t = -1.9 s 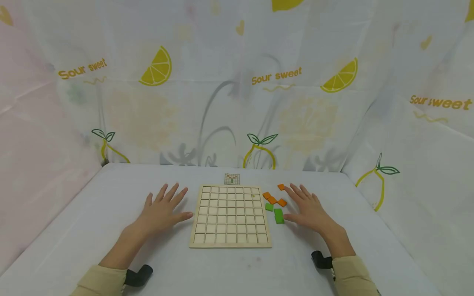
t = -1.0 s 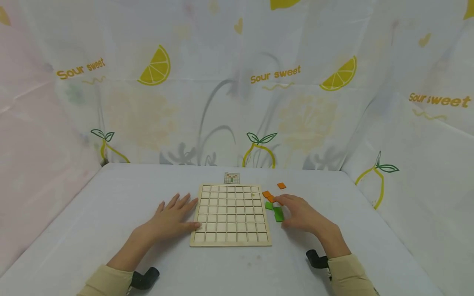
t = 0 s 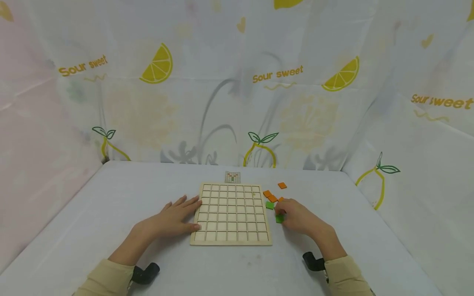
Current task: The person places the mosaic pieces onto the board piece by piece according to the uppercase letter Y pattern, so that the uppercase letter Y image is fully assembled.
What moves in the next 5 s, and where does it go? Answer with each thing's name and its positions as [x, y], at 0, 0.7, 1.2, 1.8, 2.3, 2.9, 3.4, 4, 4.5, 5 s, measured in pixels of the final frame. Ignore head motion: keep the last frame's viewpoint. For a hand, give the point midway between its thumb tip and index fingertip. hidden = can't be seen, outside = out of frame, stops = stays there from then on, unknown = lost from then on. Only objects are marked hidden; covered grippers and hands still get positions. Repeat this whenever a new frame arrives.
green square mosaic tile: [280, 219] [279, 219] [280, 218] [278, 213] [275, 209] [261, 209] [254, 210] [244, 215] [239, 219] [234, 224]
right hand: [278, 220] [279, 222] [279, 221] [275, 215] [269, 212] [259, 213] [253, 214] [243, 217] [237, 223] [233, 228]

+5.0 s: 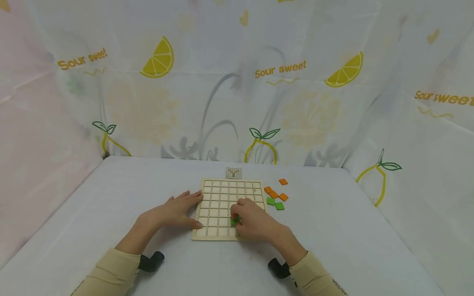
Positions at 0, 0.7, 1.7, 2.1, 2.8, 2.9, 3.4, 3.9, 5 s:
right hand: [234, 224] [232, 225] [233, 225] [234, 223] [247, 212] [250, 211] [263, 206] [274, 206] [277, 209]

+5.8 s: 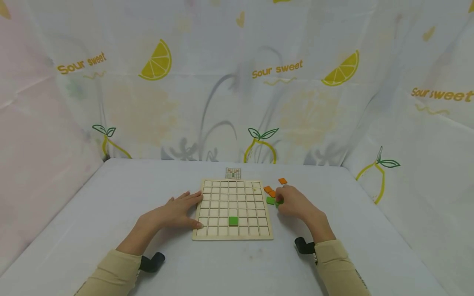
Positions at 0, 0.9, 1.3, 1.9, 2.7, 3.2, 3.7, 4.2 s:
green square mosaic tile: [279, 202] [273, 199] [269, 200] [265, 199] [253, 199] [245, 202] [240, 207] [235, 211]
right hand: [277, 206] [270, 203] [266, 203] [262, 202] [251, 203] [243, 205] [236, 211] [232, 214]

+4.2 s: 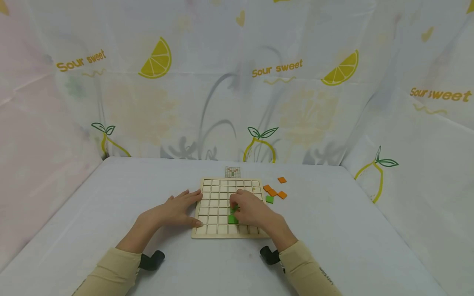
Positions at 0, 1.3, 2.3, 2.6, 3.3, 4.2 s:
right hand: [231, 212] [231, 212] [249, 197] [255, 196] [265, 198] [266, 201]

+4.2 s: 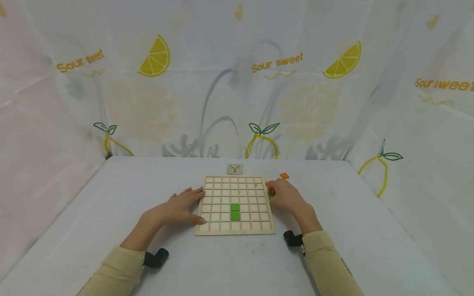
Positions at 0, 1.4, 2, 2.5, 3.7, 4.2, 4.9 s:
green square mosaic tile: [272, 194] [264, 193] [258, 194] [252, 196] [244, 196] [239, 197] [236, 199]
right hand: [268, 198] [261, 197] [254, 197] [250, 199] [239, 200] [235, 200] [231, 202]

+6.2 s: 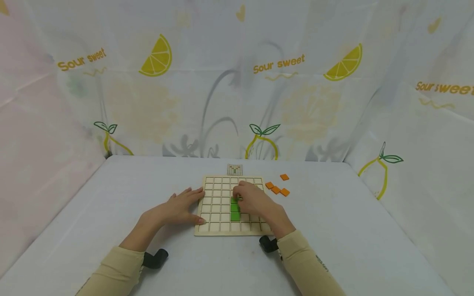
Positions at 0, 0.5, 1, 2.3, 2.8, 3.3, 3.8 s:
right hand: [233, 201] [242, 195] [253, 190] [281, 191] stops

